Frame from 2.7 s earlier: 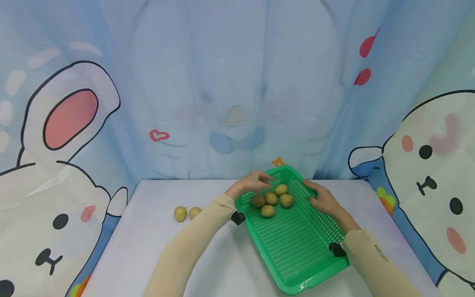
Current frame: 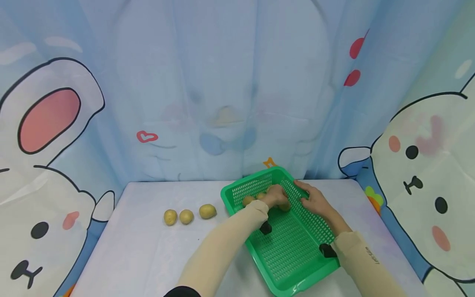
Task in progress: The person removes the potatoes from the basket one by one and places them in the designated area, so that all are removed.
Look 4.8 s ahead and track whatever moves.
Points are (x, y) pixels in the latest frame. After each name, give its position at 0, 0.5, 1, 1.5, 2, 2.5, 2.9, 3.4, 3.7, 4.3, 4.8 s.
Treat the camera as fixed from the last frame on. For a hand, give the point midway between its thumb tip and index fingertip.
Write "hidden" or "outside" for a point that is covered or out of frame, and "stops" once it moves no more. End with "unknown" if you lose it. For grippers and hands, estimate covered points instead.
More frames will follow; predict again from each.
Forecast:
small yellow potato: (285, 205) (285, 206) (285, 203) (273, 193) (251, 185) (218, 182) (188, 194) (157, 210) (152, 218) (159, 222) (158, 223)
left hand: (299, 200) (298, 202) (299, 194) (286, 186) (264, 177) (232, 176) (204, 186) (175, 202) (170, 211) (176, 215) (176, 208)

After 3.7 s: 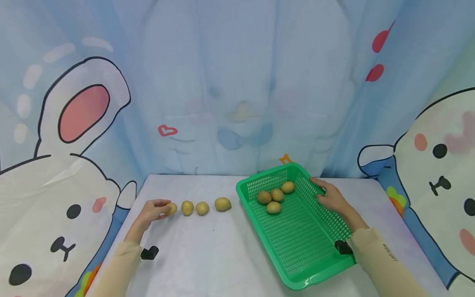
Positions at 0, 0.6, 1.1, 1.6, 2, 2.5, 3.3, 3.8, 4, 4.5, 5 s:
left hand: (187, 203) (192, 207) (192, 201) (201, 189) (214, 182) (241, 169) (281, 183) (285, 188) (286, 190) (285, 191) (283, 193)

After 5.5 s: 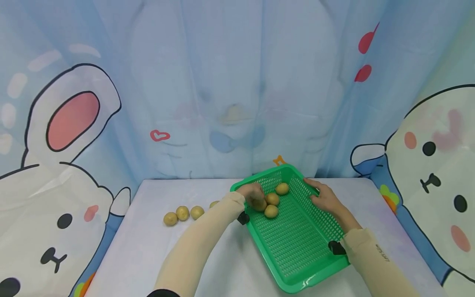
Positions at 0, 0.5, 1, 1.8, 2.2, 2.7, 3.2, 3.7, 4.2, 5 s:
brownish potato: (260, 205) (259, 207) (259, 208) (256, 200) (253, 196) (234, 181) (210, 180) (194, 192) (187, 196) (187, 200)
left hand: (277, 198) (277, 200) (276, 202) (272, 194) (268, 189) (248, 175) (226, 175) (211, 186) (204, 189) (204, 195)

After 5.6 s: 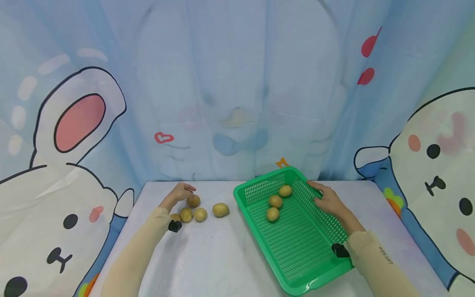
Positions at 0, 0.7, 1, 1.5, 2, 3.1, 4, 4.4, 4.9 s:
small yellow potato: (272, 214) (272, 214) (272, 214) (272, 214) (272, 214) (271, 213) (282, 222) (282, 221) (284, 217)
left hand: (210, 191) (228, 177) (243, 177) (272, 187) (290, 195) (290, 204) (294, 217) (294, 217) (296, 212)

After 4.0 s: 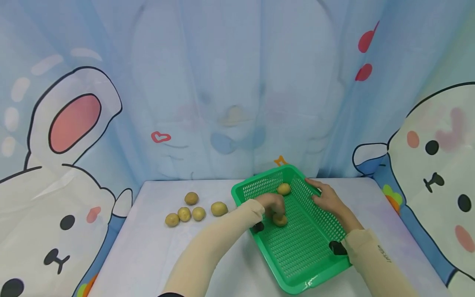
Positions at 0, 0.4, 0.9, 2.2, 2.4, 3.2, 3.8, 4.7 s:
small yellow potato: (281, 220) (281, 220) (282, 215) (215, 204) (209, 212) (207, 224) (203, 222) (203, 222)
left hand: (292, 215) (293, 216) (294, 210) (230, 199) (225, 208) (223, 219) (231, 206) (274, 181)

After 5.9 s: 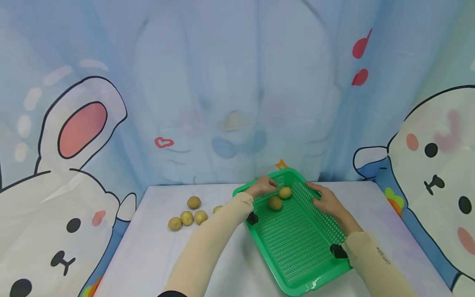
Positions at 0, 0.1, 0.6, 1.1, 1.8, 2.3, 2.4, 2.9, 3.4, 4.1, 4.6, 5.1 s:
small golden potato: (275, 203) (275, 203) (275, 204) (275, 204) (279, 205) (283, 204) (283, 202) (254, 192) (210, 203) (202, 219) (195, 225) (193, 230)
left hand: (290, 186) (291, 187) (290, 195) (290, 196) (292, 197) (296, 194) (295, 193) (266, 186) (225, 196) (217, 212) (209, 217) (208, 223)

